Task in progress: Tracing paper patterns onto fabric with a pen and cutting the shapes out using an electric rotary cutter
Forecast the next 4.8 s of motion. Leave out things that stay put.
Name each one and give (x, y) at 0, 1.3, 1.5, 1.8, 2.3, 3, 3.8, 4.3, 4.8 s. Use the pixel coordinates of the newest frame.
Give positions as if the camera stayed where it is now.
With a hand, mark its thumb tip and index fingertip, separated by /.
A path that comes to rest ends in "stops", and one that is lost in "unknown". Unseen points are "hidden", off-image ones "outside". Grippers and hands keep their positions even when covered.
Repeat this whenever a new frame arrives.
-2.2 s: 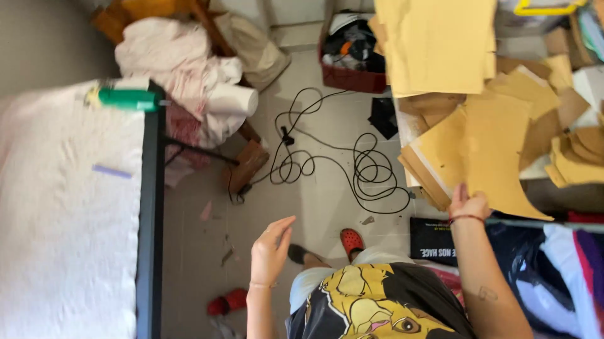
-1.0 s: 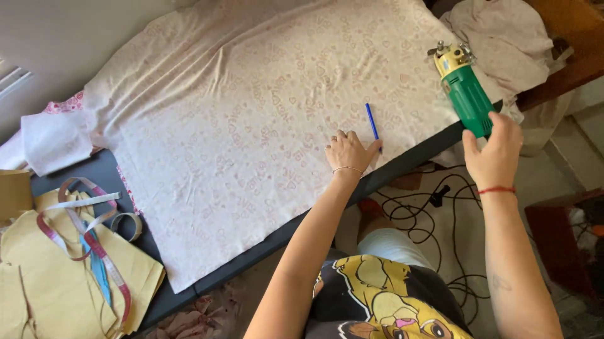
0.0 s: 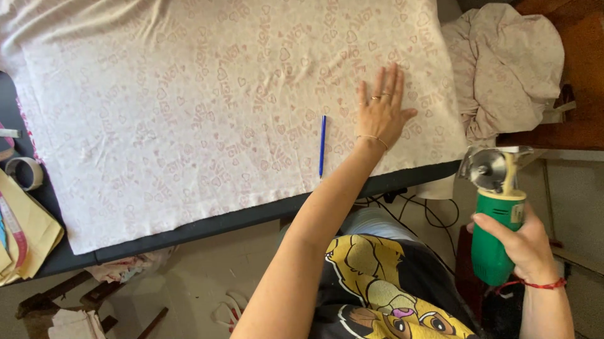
green electric rotary cutter: (498, 212) (437, 166) (433, 144) (424, 115) (443, 87) (432, 51) (364, 60) (333, 64) (324, 56)
left hand: (418, 111)/(403, 73) (391, 172)/(397, 166) (390, 172)/(396, 166) (388, 169)/(396, 165) (406, 202)/(399, 195) (408, 177)/(395, 177) (374, 189)/(363, 184) (313, 195)/(300, 196) (309, 200)/(300, 200)
right hand: (478, 216)/(485, 201) (409, 161)/(431, 153) (403, 141)/(428, 135) (392, 110)/(415, 105) (416, 95)/(421, 83) (424, 74)/(410, 40) (349, 85)/(338, 56) (309, 92)/(310, 71) (298, 84)/(297, 67)

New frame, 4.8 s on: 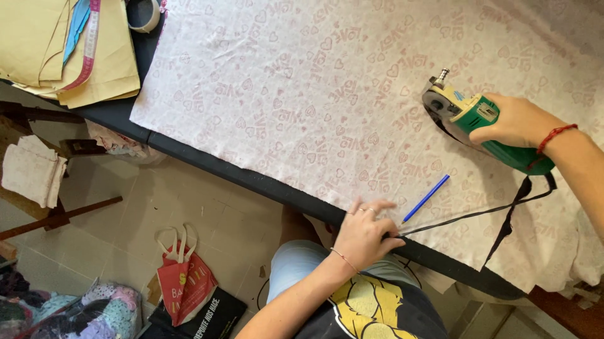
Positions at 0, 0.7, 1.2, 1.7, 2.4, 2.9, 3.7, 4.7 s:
green electric rotary cutter: (479, 119) (444, 93) (388, 87) (334, 74) (239, 41) (194, 23) (319, 112) (541, 292)
left hand: (404, 242)/(394, 235) (402, 222)/(408, 219) (222, 131)/(213, 119) (181, 116)/(164, 101) (174, 113)/(156, 98) (174, 113)/(153, 97) (187, 117)/(162, 99) (335, 202)/(342, 198)
right hand: (473, 139)/(476, 121) (445, 118)/(438, 91) (389, 112)/(379, 82) (331, 97)/(335, 78) (237, 64)/(249, 49) (190, 44)/(206, 28) (309, 139)/(317, 94) (536, 318)/(541, 280)

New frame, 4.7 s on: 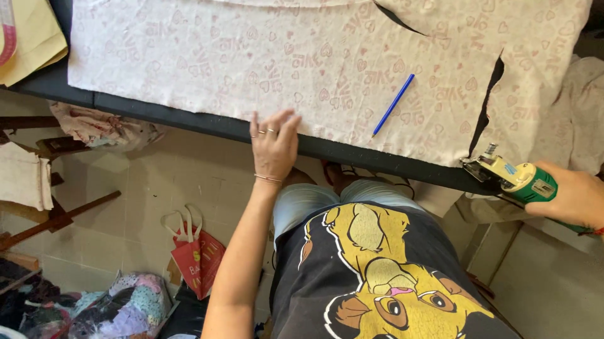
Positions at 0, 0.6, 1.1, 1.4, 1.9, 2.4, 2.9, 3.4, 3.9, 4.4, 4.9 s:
green electric rotary cutter: (530, 184) (536, 180) (525, 172) (516, 169) (487, 159) (448, 148) (424, 141) (480, 173) (525, 219) (513, 203) (461, 166)
long pink fabric strip: hidden hidden hidden hidden hidden hidden hidden (420, 162) (420, 162) (428, 167) (392, 154)
left hand: (294, 125)/(299, 117) (386, 106)/(381, 108) (374, 151)/(380, 150) (368, 153)/(376, 152) (366, 152)/(374, 151) (361, 152)/(370, 151) (336, 150)/(345, 146) (340, 133)/(335, 143) (458, 127)/(457, 122) (410, 169)/(412, 167) (375, 156)/(378, 148)
right hand: (527, 210)/(530, 172) (534, 205)/(531, 169) (527, 199)/(519, 163) (517, 196)/(507, 158) (488, 185)/(480, 148) (449, 173)/(444, 142) (425, 166)/(421, 131) (483, 199)/(476, 165) (505, 230)/(522, 208) (496, 216)/(508, 190) (462, 190)/(456, 153)

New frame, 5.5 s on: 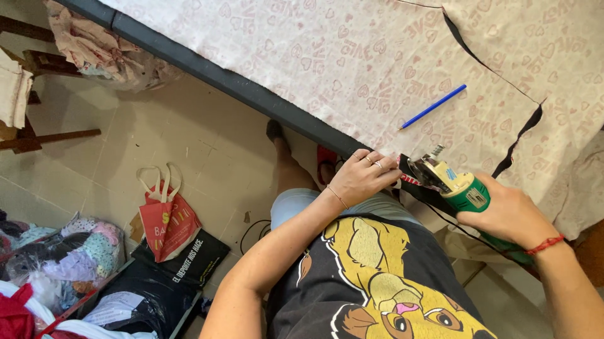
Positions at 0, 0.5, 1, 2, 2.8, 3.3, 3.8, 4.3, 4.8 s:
green electric rotary cutter: (467, 195) (443, 165) (409, 140) (334, 87) (262, 39) (211, 10) outside outside outside
long pink fabric strip: (411, 179) (414, 181) (396, 166) (361, 125) (306, 89) stops
left hand: (395, 167)/(398, 171) (396, 169)/(394, 176) (367, 177)/(369, 185) (266, 96)/(272, 90) (187, 37)/(170, 19) (187, 28)/outside (157, 17)/outside outside outside
right hand: (463, 217)/(465, 182) (438, 188)/(443, 159) (404, 161)/(408, 133) (326, 112)/(340, 87) (251, 65)/(272, 45) (203, 33)/(224, 16) outside outside outside

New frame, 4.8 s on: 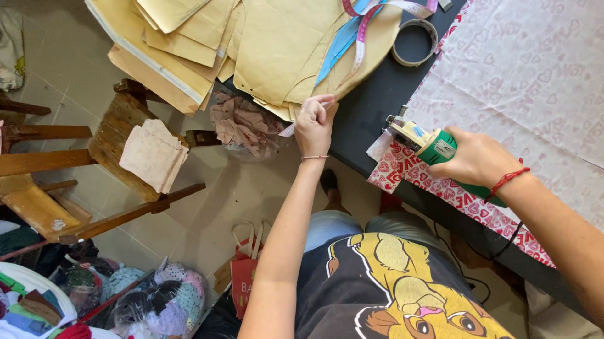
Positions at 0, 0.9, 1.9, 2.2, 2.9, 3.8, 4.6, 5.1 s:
green electric rotary cutter: (438, 149) (470, 185) (534, 255) (562, 294) outside outside outside outside
pink printed fabric leg-shaped panel: (538, 169) (538, 169) (538, 169) (538, 169) (508, 176) (538, 206) stops
long pink fabric strip: (458, 198) (394, 196) hidden hidden hidden hidden hidden hidden
stack of yellow paper patterns: (307, 49) (328, 30) stops
left hand: (330, 109)/(323, 124) (295, 180)/(293, 182) (399, 184)/(401, 183) (422, 123)/(407, 98) (448, 80)/(426, 98) outside outside outside
right hand: (431, 172)/(444, 150) (466, 209)/(466, 184) (504, 256)/(533, 246) (540, 291)/(567, 285) outside outside outside outside

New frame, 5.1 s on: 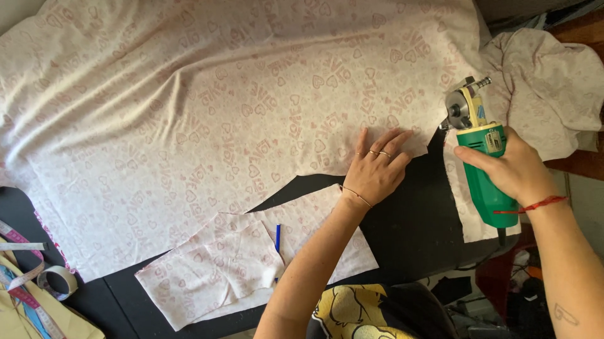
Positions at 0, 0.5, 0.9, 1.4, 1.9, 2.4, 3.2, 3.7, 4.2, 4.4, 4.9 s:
green electric rotary cutter: (482, 151) (471, 112) (465, 84) (458, 66) (513, 131) (513, 89) (451, 106) (394, 125) (347, 145) (341, 150) (459, 236)
small pink fabric scrap: hidden hidden hidden hidden hidden hidden hidden (352, 168) (352, 168) (352, 173) (289, 228)
left hand: (406, 158)/(405, 158) (405, 160)/(402, 159) (405, 158)/(401, 160) (406, 159)/(400, 162) (405, 168)/(411, 161) (418, 165)/(419, 164) (415, 166)/(420, 163) (413, 167)/(427, 149) (414, 168)/(430, 149) (409, 181)/(426, 166) (263, 219)/(262, 220)
right hand: (459, 149)/(477, 140) (447, 112)/(465, 110) (439, 86)/(455, 85) (434, 72)/(447, 64) (504, 156)/(512, 133) (524, 119)/(502, 84) (466, 132)/(439, 96) (411, 146)/(385, 111) (364, 169)/(341, 133) (358, 173)/(334, 130) (449, 254)/(457, 229)

